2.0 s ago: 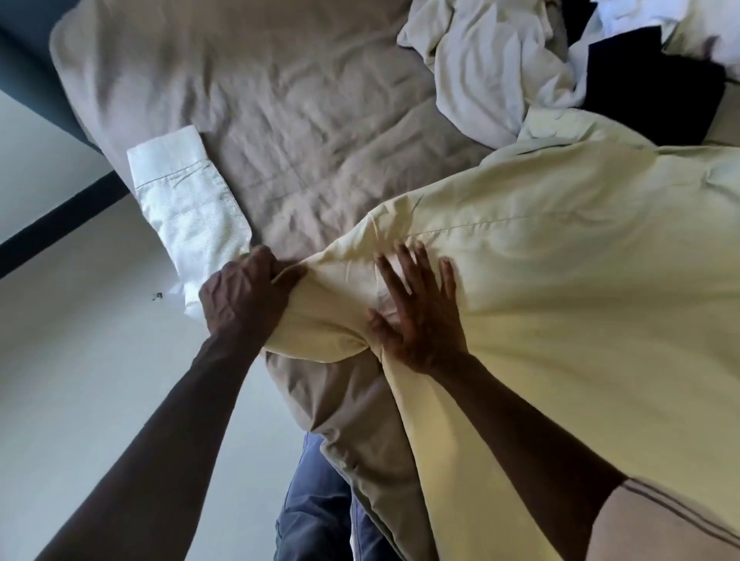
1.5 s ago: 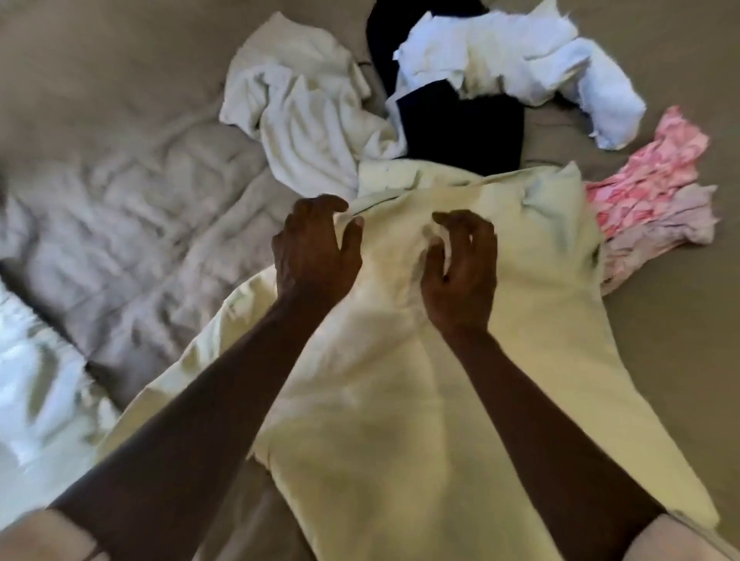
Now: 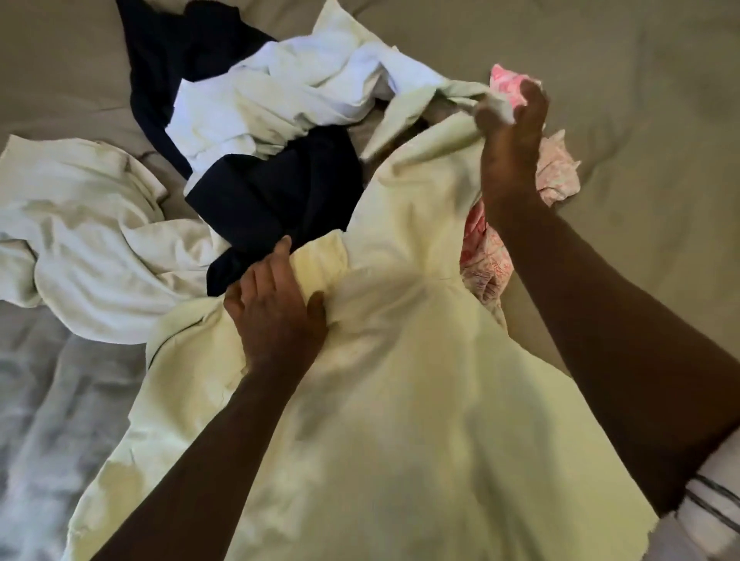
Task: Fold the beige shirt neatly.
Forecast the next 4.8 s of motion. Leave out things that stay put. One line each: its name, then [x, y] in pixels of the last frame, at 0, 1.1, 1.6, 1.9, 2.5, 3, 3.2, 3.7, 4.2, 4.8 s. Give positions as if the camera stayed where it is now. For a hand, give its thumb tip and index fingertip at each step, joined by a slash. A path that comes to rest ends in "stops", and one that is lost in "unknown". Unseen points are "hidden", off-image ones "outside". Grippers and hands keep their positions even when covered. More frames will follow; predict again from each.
beige long-sleeved shirt: [393, 440] [405, 466] [442, 512] [447, 511] [421, 535] [396, 488] [427, 505] [469, 538] [474, 549] [434, 532]
left hand: [320, 295]/[282, 244] [452, 288]/[460, 278] [482, 371]/[486, 333] [464, 336]/[500, 292] [444, 314]/[468, 283] outside outside outside outside [489, 333]/[499, 318]
right hand: [472, 117]/[499, 100] [604, 406]/[606, 400] [713, 452]/[706, 456] [622, 436]/[619, 383] [660, 472]/[678, 443] [656, 469]/[670, 430] [641, 440]/[656, 428] [682, 471]/[689, 428] [586, 511]/[584, 466] [677, 468]/[665, 449]

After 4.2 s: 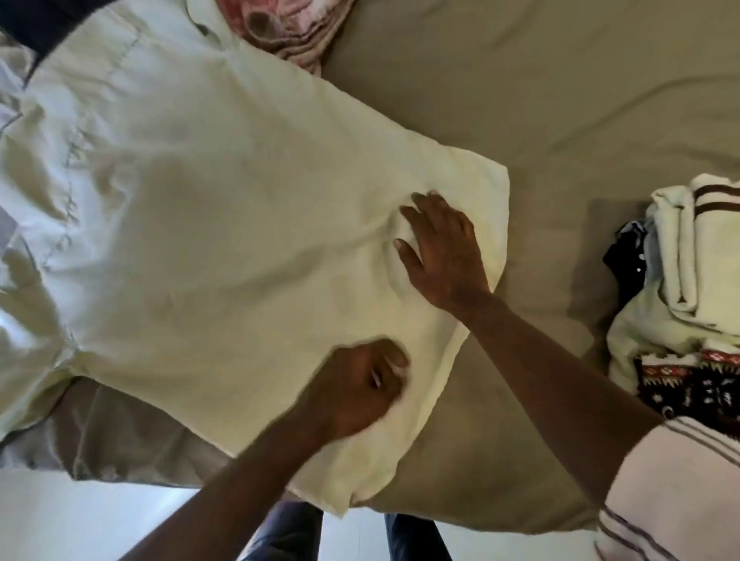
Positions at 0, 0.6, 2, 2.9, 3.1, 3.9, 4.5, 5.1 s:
beige long-sleeved shirt: [243, 243] [245, 260] [195, 275] [205, 241] [192, 227] [158, 259] [201, 283] [217, 288]
left hand: [402, 376]/[406, 370] [279, 84]/[296, 72] [119, 27]/outside [86, 53]/[79, 20] [83, 64]/[81, 24] [43, 70]/[19, 23] [256, 182]/[276, 171] [266, 232]/[283, 200]
right hand: [401, 240]/[408, 208] [493, 185]/[485, 172] [180, 37]/[201, 41] [69, 94]/[138, 68] [14, 121]/[3, 88] [177, 181]/[166, 148] [367, 248]/[426, 214] [391, 305]/[389, 282]

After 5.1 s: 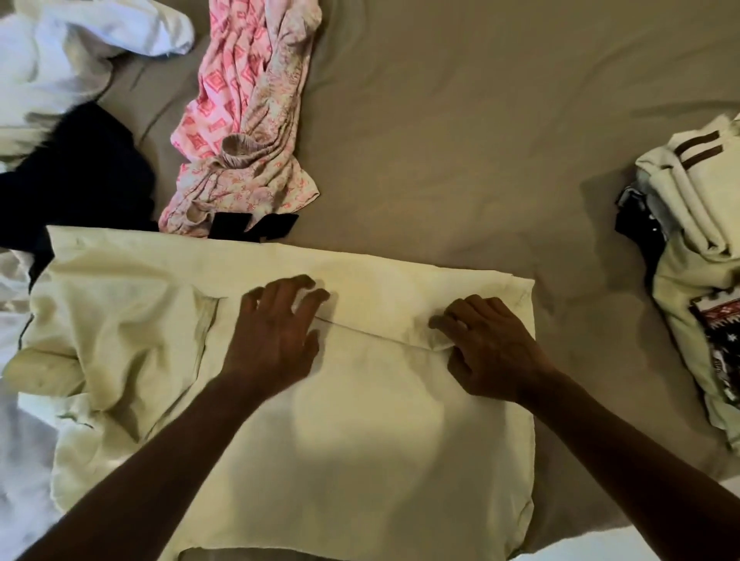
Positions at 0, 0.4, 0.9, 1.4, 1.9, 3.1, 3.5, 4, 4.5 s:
beige long-sleeved shirt: [295, 405] [310, 398] [296, 396] [265, 391] [257, 390] [250, 401] [250, 410] [236, 392] [241, 388]
left hand: [316, 332]/[319, 295] [225, 316]/[230, 278] [213, 272]/[168, 242] [133, 271]/[83, 250] [74, 407]/[65, 405] [124, 356]/[107, 341] [158, 332]/[166, 340] [166, 326]/[160, 341] [95, 253]/[81, 280]
right hand: [458, 349]/[444, 329] [463, 344]/[453, 334] [388, 293]/[426, 270] [382, 264]/[425, 243] [153, 427]/[135, 394] [325, 288]/[333, 279] [194, 342]/[200, 309] [95, 255]/[118, 269] [145, 295]/[188, 300]

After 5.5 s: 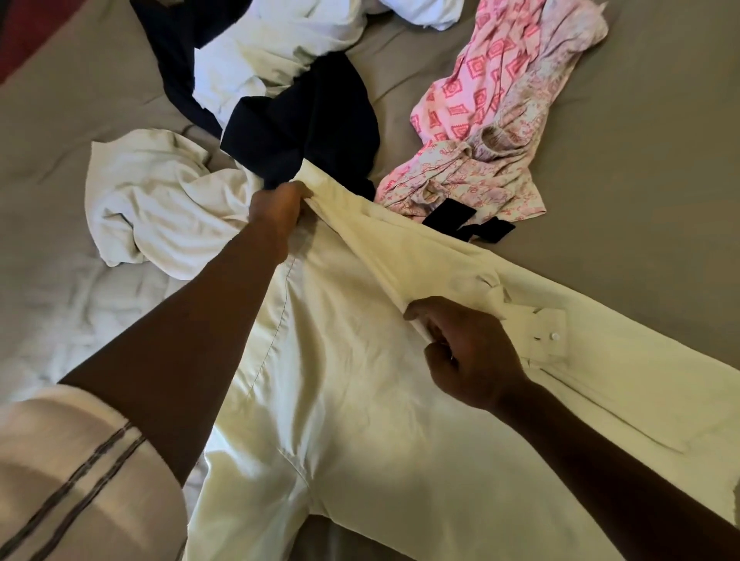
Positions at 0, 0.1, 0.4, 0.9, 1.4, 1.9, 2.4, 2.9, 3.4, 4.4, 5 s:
beige long-sleeved shirt: [451, 416] [452, 420] [444, 406] [475, 408] [482, 405] [521, 425] [479, 409] [438, 399] [418, 414] [464, 438] [478, 374]
left hand: [310, 194]/[304, 202] [305, 194]/[302, 201] [292, 176]/[276, 193] [445, 307]/[422, 279] [436, 333]/[422, 283] [493, 319]/[466, 279] [410, 349]/[389, 351] [393, 283]/[353, 224] [360, 377]/[345, 341] [344, 530]/[344, 494] [384, 350]/[403, 335]
right hand: [431, 344]/[410, 314] [429, 366]/[406, 330] [465, 327]/[475, 299] [626, 372]/[636, 355] [711, 419]/[703, 383] [715, 424]/[707, 390] [574, 408]/[576, 372] [428, 356]/[432, 301] [430, 370]/[439, 328] outside [734, 484]/[730, 470]

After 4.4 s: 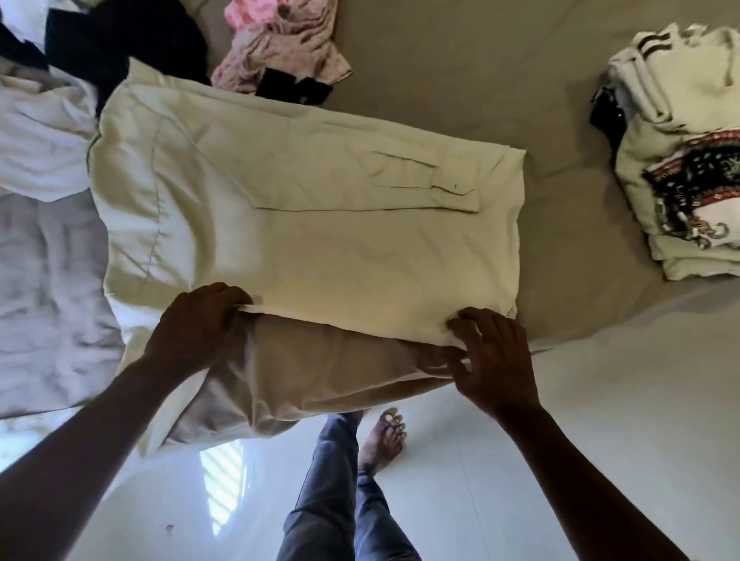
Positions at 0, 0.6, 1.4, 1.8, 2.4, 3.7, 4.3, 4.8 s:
beige long-sleeved shirt: [312, 220] [319, 183] [295, 189] [240, 140] [281, 155] [272, 178] [279, 177] [294, 178]
left hand: [238, 310]/[243, 306] [240, 184]/[259, 178] [150, 301]/[114, 276] [86, 173]/[113, 184] [124, 210]/[111, 227] [138, 189]/[145, 198] [144, 197]/[146, 199] [140, 201]/[134, 215]
right hand: [457, 349]/[458, 329] [500, 201]/[501, 199] [217, 248]/[183, 221] [201, 178]/[203, 182] [183, 129]/[198, 127] [221, 137]/[233, 148] [245, 94]/[246, 87] [264, 116]/[260, 110]

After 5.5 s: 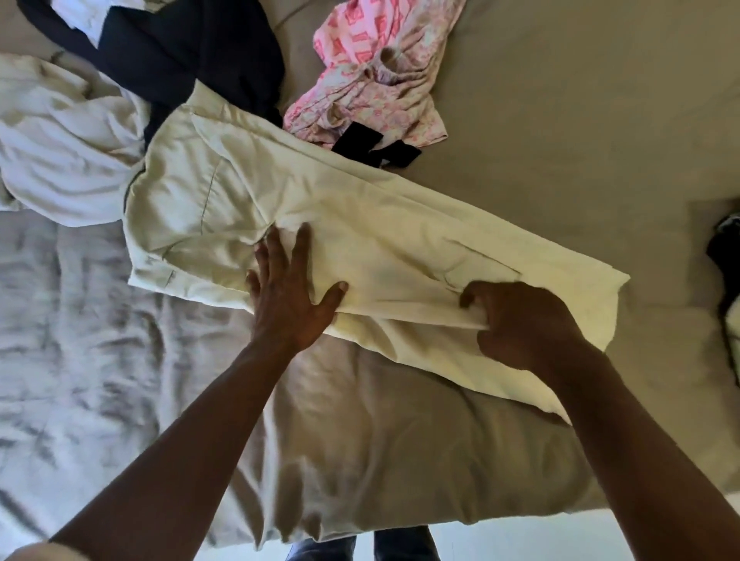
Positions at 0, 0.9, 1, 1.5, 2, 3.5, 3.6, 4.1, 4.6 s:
beige long-sleeved shirt: [376, 266] [360, 263] [361, 262] [349, 274] [361, 258] [378, 261] [375, 257] [395, 265] [357, 248]
left hand: [345, 284]/[300, 225] [285, 232]/[275, 213] [293, 241]/[273, 213] [271, 248]/[238, 207] [343, 285]/[329, 238] [455, 305]/[434, 251] [448, 281]/[419, 234] [469, 284]/[444, 247] [439, 228]/[446, 259]
right hand: [479, 338]/[463, 303] [307, 189]/[313, 211] [308, 192]/[312, 202] [312, 207]/[303, 184] [385, 301]/[406, 315] [532, 343]/[588, 318] [534, 339]/[613, 320] [568, 340]/[581, 323] [449, 265]/[447, 257]

